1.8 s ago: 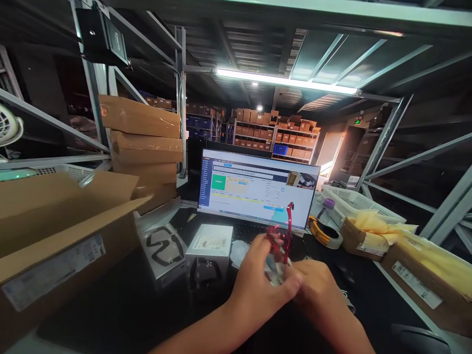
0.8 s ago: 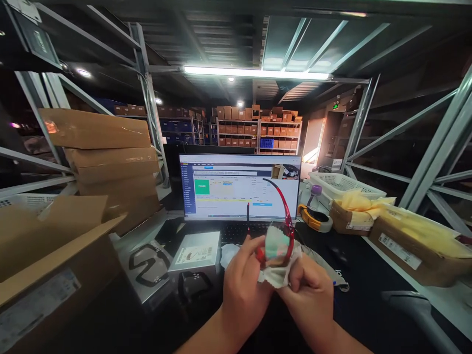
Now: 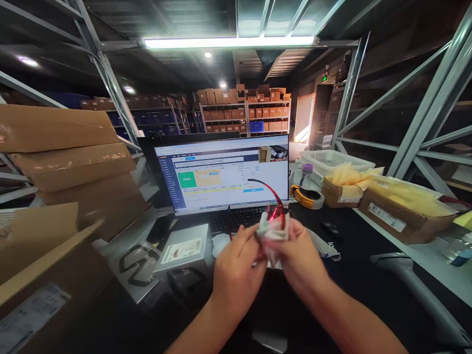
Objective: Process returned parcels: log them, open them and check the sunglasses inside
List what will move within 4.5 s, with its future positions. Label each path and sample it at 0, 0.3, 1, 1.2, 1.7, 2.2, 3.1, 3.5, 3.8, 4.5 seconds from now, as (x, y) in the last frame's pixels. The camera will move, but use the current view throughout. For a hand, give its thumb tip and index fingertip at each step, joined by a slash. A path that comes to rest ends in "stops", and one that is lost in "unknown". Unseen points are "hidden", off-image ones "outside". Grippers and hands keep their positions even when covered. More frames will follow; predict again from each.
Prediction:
red sports sunglasses: (274, 222) (272, 239) (271, 265) (267, 268) (268, 277) (270, 278) (277, 277) (267, 282) (264, 299) (259, 289)
white cleaning cloth: (271, 238) (284, 229) (302, 218) (290, 246) (292, 271) (295, 271) (326, 234) (303, 263) (280, 285) (274, 296)
left hand: (258, 248)/(266, 241) (257, 252)/(270, 245) (243, 268)/(252, 278) (250, 267)/(261, 275) (255, 267)/(262, 273) (258, 268)/(260, 274) (258, 274)/(255, 284) (254, 277)/(254, 290) (258, 289)/(259, 302) (250, 276)/(255, 290)
right hand: (263, 241)/(286, 243) (290, 202)/(285, 209) (308, 227)/(325, 239) (295, 249)/(311, 255) (299, 266)/(310, 262) (292, 270)/(307, 264) (326, 222)/(345, 221) (298, 259)/(319, 249) (279, 269)/(293, 265) (287, 281)/(298, 280)

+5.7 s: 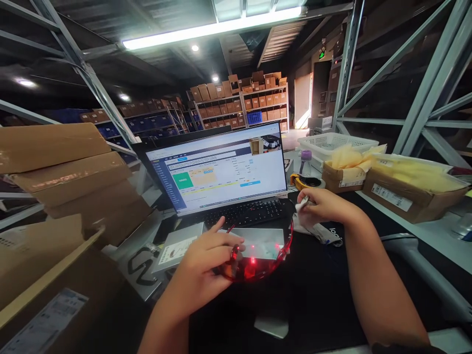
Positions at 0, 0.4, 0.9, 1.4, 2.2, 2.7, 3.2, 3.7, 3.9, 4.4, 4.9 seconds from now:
red sports sunglasses: (257, 265) (205, 210) (232, 220) (232, 229) (264, 227) (248, 247) (235, 245) (257, 222) (264, 221) (228, 232) (289, 183)
white cleaning cloth: (302, 215) (298, 247) stops
left hand: (236, 261)/(237, 268) (218, 231)/(212, 226) (203, 260)/(229, 224) (227, 259)/(228, 263) (205, 255)/(214, 249) (200, 246)/(214, 237) (208, 241)/(211, 248) (221, 262)/(214, 286) (228, 267)/(219, 295) (203, 248)/(216, 244) (255, 244)/(252, 230)
right hand: (304, 211)/(298, 205) (281, 218)/(273, 207) (265, 221)/(256, 217) (277, 225)/(267, 224) (285, 215)/(276, 210) (290, 219)/(277, 213) (286, 238)/(276, 236) (288, 215)/(284, 218) (287, 212)/(280, 215) (262, 240)/(256, 231) (311, 185)/(307, 183)

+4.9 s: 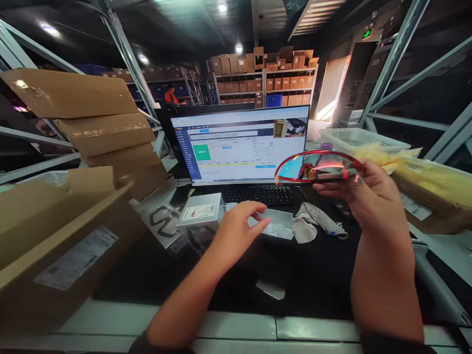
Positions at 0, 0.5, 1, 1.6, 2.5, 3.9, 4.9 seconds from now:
red sports sunglasses: (317, 167) (276, 178) (333, 152) (334, 138) (319, 142) (301, 167) (313, 176)
translucent white protective bag: (231, 206) (231, 206) (231, 206) (231, 206) hidden hidden (264, 247)
small translucent temple sleeve: hidden hidden hidden (276, 214) (252, 222) (311, 183) (319, 187)
left hand: (271, 218)/(268, 206) (257, 191)/(266, 198) (279, 223)/(285, 221) (280, 208)/(276, 215) (254, 211)/(251, 219) (243, 212)/(246, 200) (239, 265)/(254, 243)
right hand: (342, 171)/(336, 170) (312, 189)/(305, 195) (363, 171)/(355, 179) (363, 166)/(354, 178) (356, 186)/(347, 190) (326, 172)/(323, 170) (337, 175)/(333, 175)

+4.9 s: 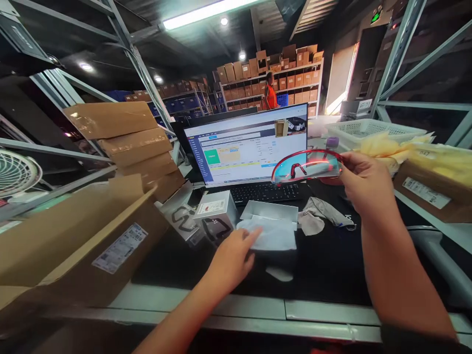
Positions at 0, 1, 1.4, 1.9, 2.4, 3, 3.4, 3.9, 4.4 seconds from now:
red sports sunglasses: (307, 166) (324, 250) (305, 275) (296, 279) (304, 257) (291, 264) (281, 262) (258, 250) (281, 220)
translucent white protective bag: (270, 235) (263, 240) (257, 240) (245, 227) (268, 234) (268, 230) (257, 233) (257, 252) (280, 221)
small translucent temple sleeve: (313, 176) (330, 262) (299, 267) (293, 265) (303, 263) (289, 280) (288, 271) hidden hidden
left hand: (249, 252)/(261, 232) (271, 268)/(276, 244) (262, 250)/(269, 245) (275, 248)/(282, 242) (282, 228)/(290, 223) (271, 256)/(269, 269) (261, 264)/(264, 276) (280, 296)/(282, 309) (263, 301)/(269, 307)
right hand: (327, 163)/(326, 164) (344, 260)/(341, 254) (334, 289)/(322, 277) (324, 281)/(308, 271) (320, 268)/(315, 263) (298, 279)/(298, 280) (303, 271)/(297, 266) (280, 250)/(272, 253) (299, 222)/(294, 225)

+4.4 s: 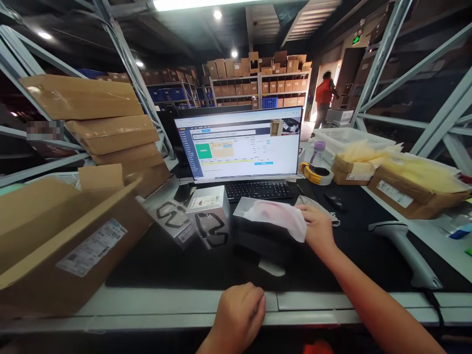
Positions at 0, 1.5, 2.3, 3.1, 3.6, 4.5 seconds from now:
translucent white protective bag: (277, 216) (275, 281) stops
grey pouch with blue drawstring: (319, 206) (320, 197) (236, 237) (236, 233) (241, 237) (239, 253)
left hand: (259, 295)/(264, 300) (243, 273)/(249, 266) (219, 244)/(226, 238) (226, 234)/(233, 238) (238, 244)/(243, 216) (232, 235)/(237, 239)
right hand: (294, 217)/(289, 220) (332, 192)/(326, 193) (217, 231)/(215, 235) (231, 250)/(229, 236) (241, 234)/(245, 234) (252, 231)/(243, 239)

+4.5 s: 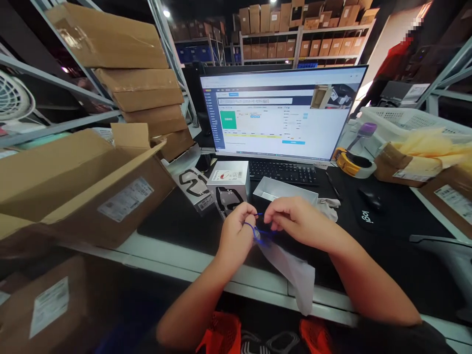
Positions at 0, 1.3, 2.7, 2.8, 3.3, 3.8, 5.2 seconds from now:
grey pouch with blue drawstring: (256, 235) (250, 240) (249, 245) (249, 246) (246, 252) (244, 243) (253, 226)
left hand: (252, 216)/(256, 221) (253, 209)/(253, 223) (261, 215)/(257, 226) (261, 216)/(257, 227) (261, 218)/(263, 220) (253, 220)/(259, 229) (251, 223)/(257, 227)
right hand: (275, 217)/(265, 224) (263, 222)/(260, 210) (263, 220)/(254, 211) (262, 220)/(254, 213) (261, 219)/(259, 224) (264, 205)/(265, 208) (247, 218)/(254, 222)

